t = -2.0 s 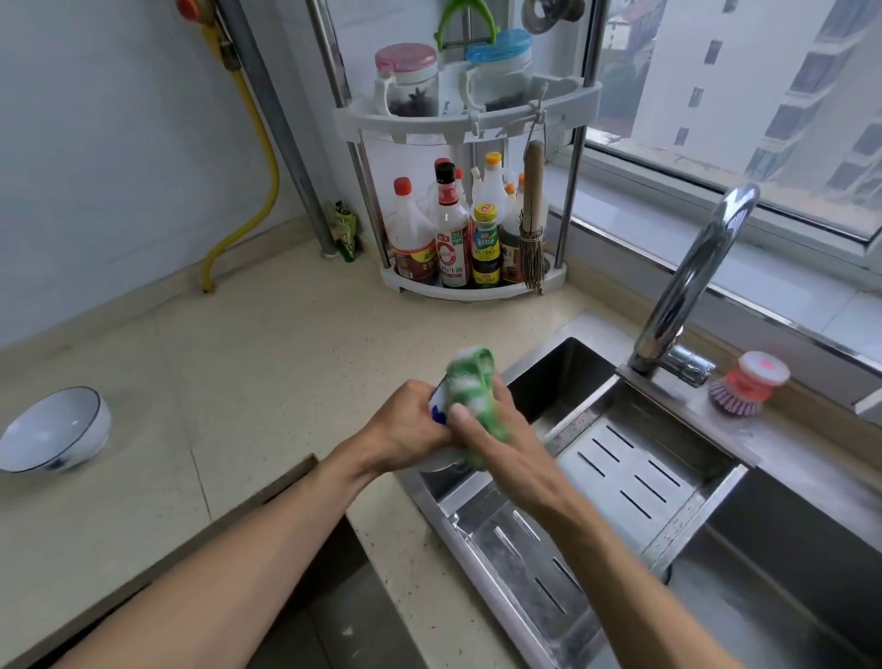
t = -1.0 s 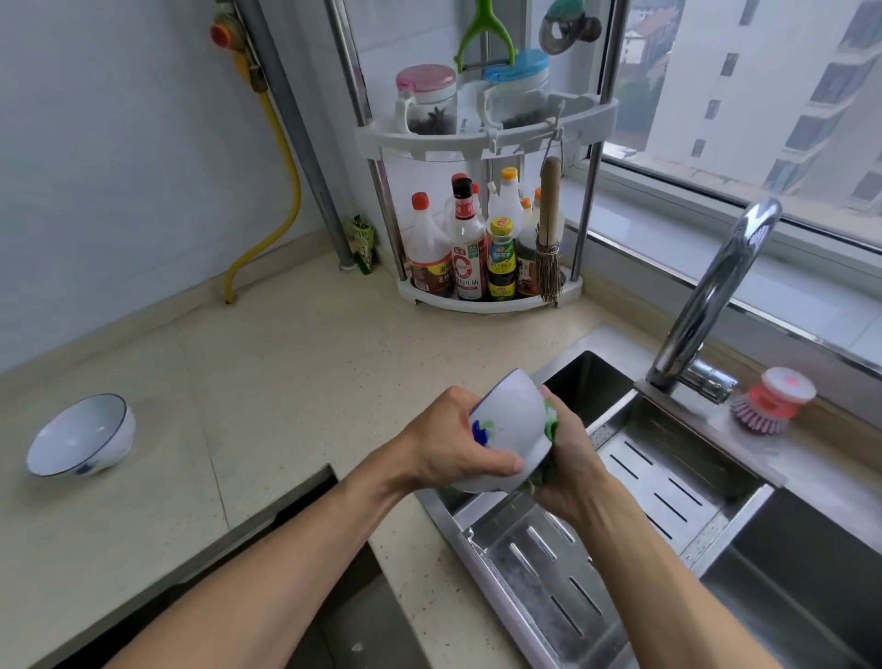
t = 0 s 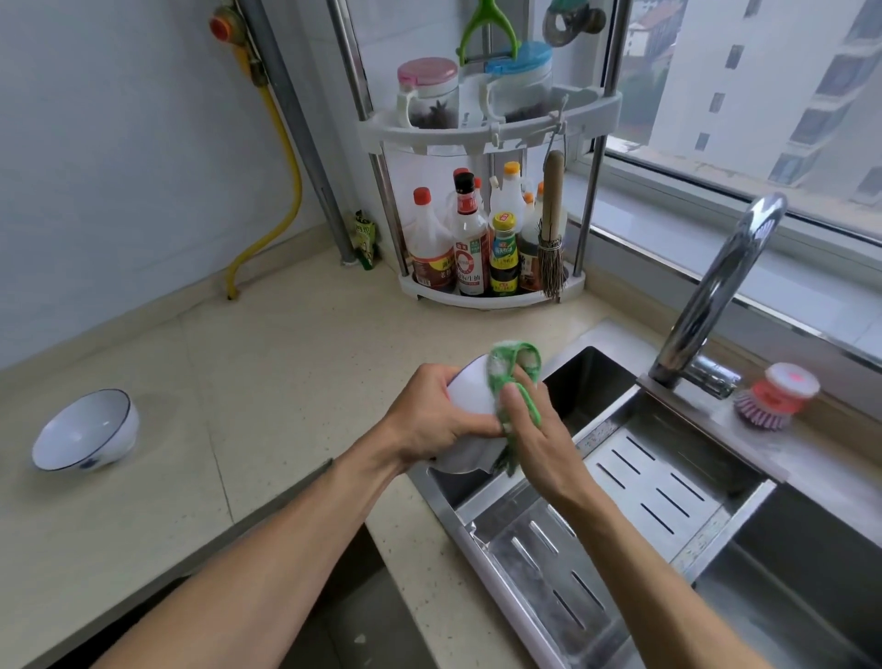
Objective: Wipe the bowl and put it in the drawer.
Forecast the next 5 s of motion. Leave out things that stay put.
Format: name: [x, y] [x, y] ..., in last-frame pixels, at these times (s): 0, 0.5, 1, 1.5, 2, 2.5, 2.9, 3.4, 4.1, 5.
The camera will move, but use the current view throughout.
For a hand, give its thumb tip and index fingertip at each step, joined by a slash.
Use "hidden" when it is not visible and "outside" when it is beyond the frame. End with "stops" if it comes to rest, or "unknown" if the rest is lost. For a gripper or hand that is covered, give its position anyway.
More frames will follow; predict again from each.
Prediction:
white bowl with blue flowers: [471, 411] [479, 421] [478, 414] [485, 414] [496, 409] [480, 412] [472, 415] [481, 416] [496, 411] [414, 374]
green and white dishcloth: [513, 382] [525, 385] [511, 359] [517, 372] [513, 349] [507, 354] [504, 368] [515, 372] [537, 364] [479, 379]
left hand: [506, 428]/[500, 404] [518, 431]/[501, 408] [502, 435]/[500, 420] [508, 445]/[498, 427] [525, 432]/[513, 404] [499, 424]/[502, 413] [494, 436]/[494, 424] [521, 430]/[505, 400] [518, 436]/[505, 399] [443, 362]/[415, 350]
right hand: [505, 377]/[491, 356] [520, 362]/[491, 381] [499, 347]/[484, 342] [508, 352]/[482, 377] [515, 347]/[495, 379] [494, 351]/[478, 350] [485, 368]/[471, 362] [510, 349]/[491, 382] [531, 350]/[507, 372] [480, 361]/[455, 362]

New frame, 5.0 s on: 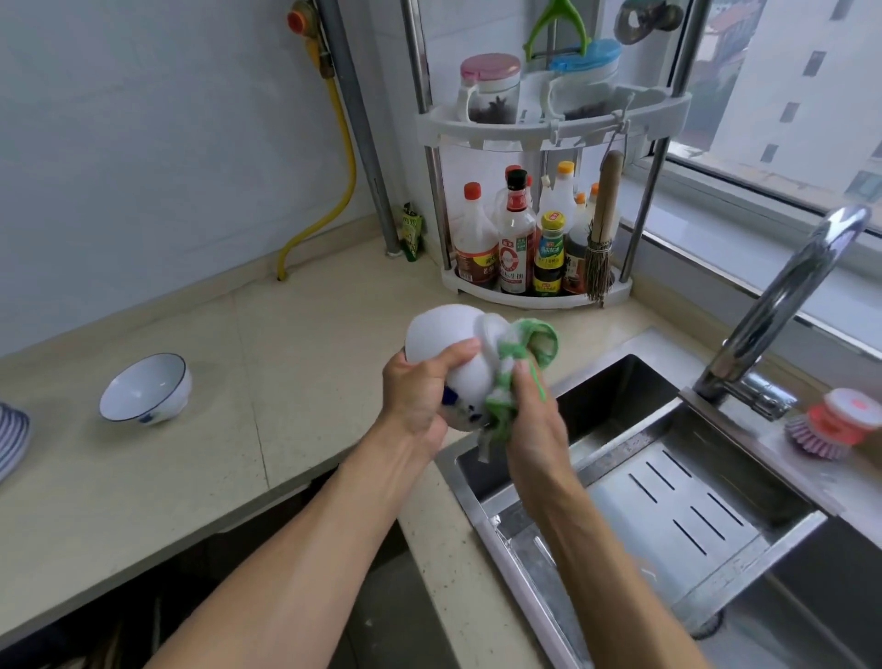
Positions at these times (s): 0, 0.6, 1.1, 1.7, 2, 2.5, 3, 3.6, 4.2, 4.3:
white bowl with blue flowers: [455, 361] [346, 398] [81, 529] outside outside outside outside outside outside outside
green and white dishcloth: [518, 372] [438, 400] [207, 467] outside outside outside outside outside [65, 624] [87, 572]
left hand: [485, 352]/[457, 338] [366, 377]/[355, 367] [184, 479]/[162, 471] outside outside outside outside outside outside [1, 620]/outside
right hand: [522, 355]/[495, 353] [429, 382]/[401, 383] [198, 470]/[168, 499] outside outside outside/[71, 666] outside outside [12, 605]/[101, 561] [31, 555]/[122, 517]

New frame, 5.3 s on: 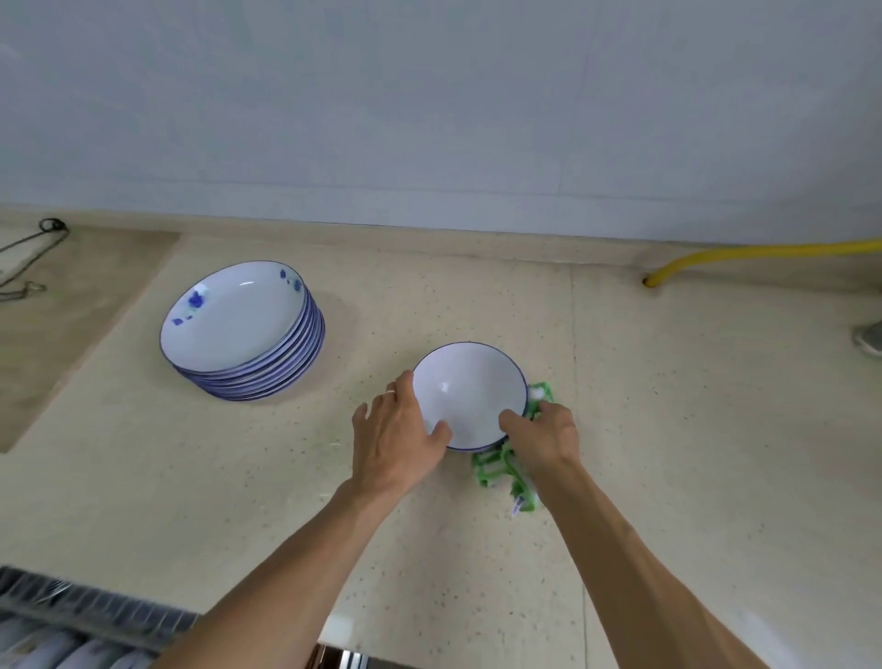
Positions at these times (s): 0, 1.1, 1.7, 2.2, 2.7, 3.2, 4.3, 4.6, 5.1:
white bowl with blue flowers: [469, 396] outside outside outside outside hidden hidden hidden hidden
green and white dishcloth: [510, 459] outside hidden hidden outside hidden outside outside hidden
left hand: [443, 419]/[408, 371] outside outside outside unknown
right hand: [506, 420]/[520, 426] outside unknown

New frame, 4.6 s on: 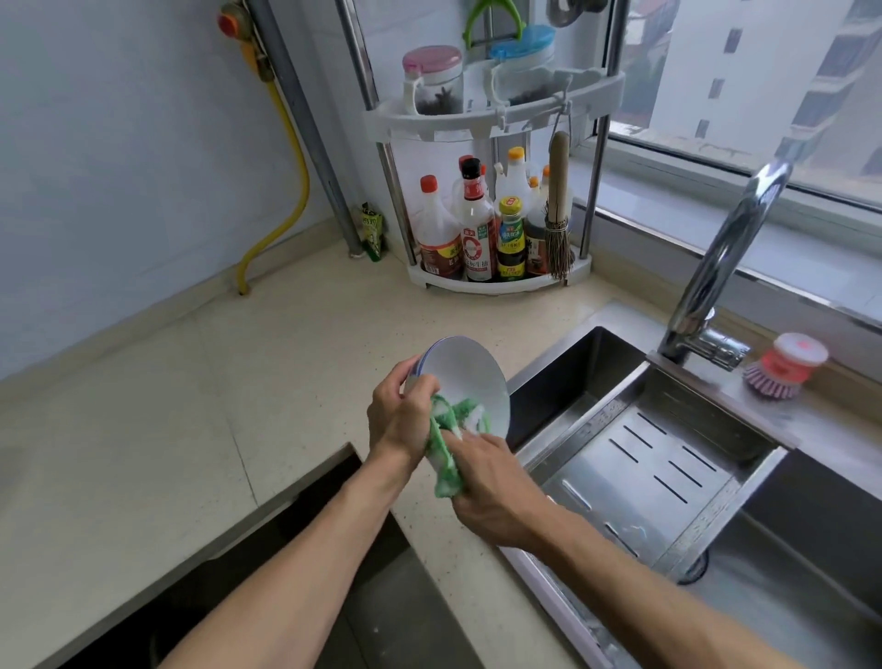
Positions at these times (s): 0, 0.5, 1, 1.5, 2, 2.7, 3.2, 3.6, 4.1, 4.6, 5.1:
white bowl with blue flowers: [462, 395] [463, 376] [462, 395] [444, 408] [436, 412] [427, 417] [418, 406] [418, 413] [412, 389] [408, 456] [410, 419]
green and white dishcloth: [452, 439] [447, 417] [462, 440] [466, 439] [450, 447] [442, 455] [410, 456] [429, 457] [433, 428] [445, 447] [436, 461]
left hand: [431, 384]/[440, 381] [441, 368]/[439, 364] [437, 384]/[447, 354] [418, 386]/[427, 384] [407, 405]/[416, 400] [398, 405]/[400, 406] [383, 410]/[385, 409] [386, 406]/[395, 395] [382, 400]/[381, 367] [393, 427]/[420, 403] [389, 399]/[402, 394]
right hand: [456, 484]/[429, 461] [464, 450]/[453, 436] [472, 474]/[453, 464] [483, 468]/[452, 443] [487, 478]/[438, 451] [471, 485]/[433, 463] [448, 486]/[426, 478] [466, 486]/[438, 478] [466, 463]/[447, 453] [498, 476]/[425, 436] [459, 467]/[449, 470]

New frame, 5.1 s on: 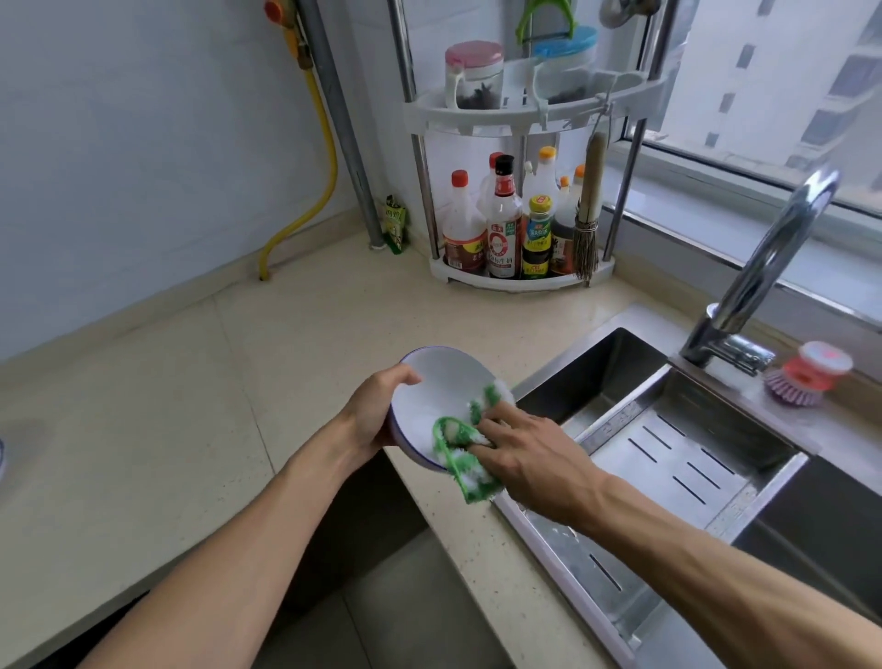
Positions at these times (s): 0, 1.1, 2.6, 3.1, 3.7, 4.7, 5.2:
white bowl with blue flowers: [445, 406] [484, 404] [502, 393] [529, 398] [515, 390] [528, 376] [502, 388]
green and white dishcloth: [469, 448] [521, 352] [534, 345] [558, 444] [557, 343] [565, 389] [541, 326]
left hand: [428, 384]/[435, 381] [512, 422]/[506, 414] [529, 401]/[518, 397] [548, 430]/[536, 408] [551, 403]/[537, 380] [554, 412]/[540, 360] [529, 417]/[523, 386]
right hand: [493, 454]/[480, 458] [511, 336]/[485, 367] [520, 343]/[502, 367] [550, 358]/[510, 385] [541, 328]/[515, 357] [546, 330]/[521, 358] [519, 329]/[500, 351]

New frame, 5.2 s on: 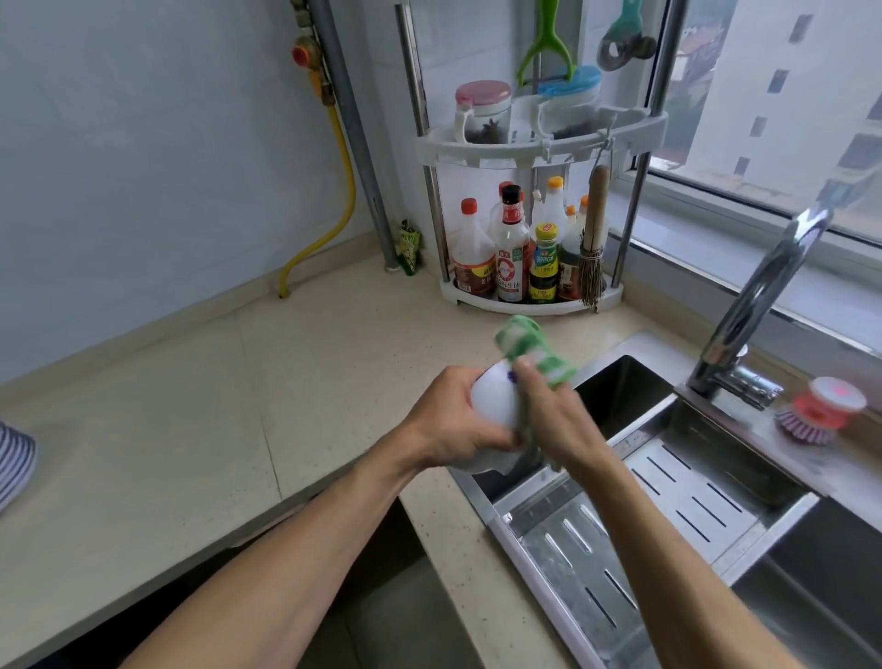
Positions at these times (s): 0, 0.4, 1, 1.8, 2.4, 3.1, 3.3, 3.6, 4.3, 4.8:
white bowl with blue flowers: [492, 412] [440, 399] [180, 513] outside outside outside outside outside outside outside
green and white dishcloth: [532, 353] [494, 413] [247, 469] outside outside outside outside outside outside outside
left hand: [517, 442]/[512, 412] [464, 398]/[440, 369] [223, 476]/[190, 468] outside outside outside outside outside outside outside
right hand: [511, 356]/[492, 376] [491, 366]/[456, 381] [228, 451]/[202, 474] outside outside outside outside outside outside outside

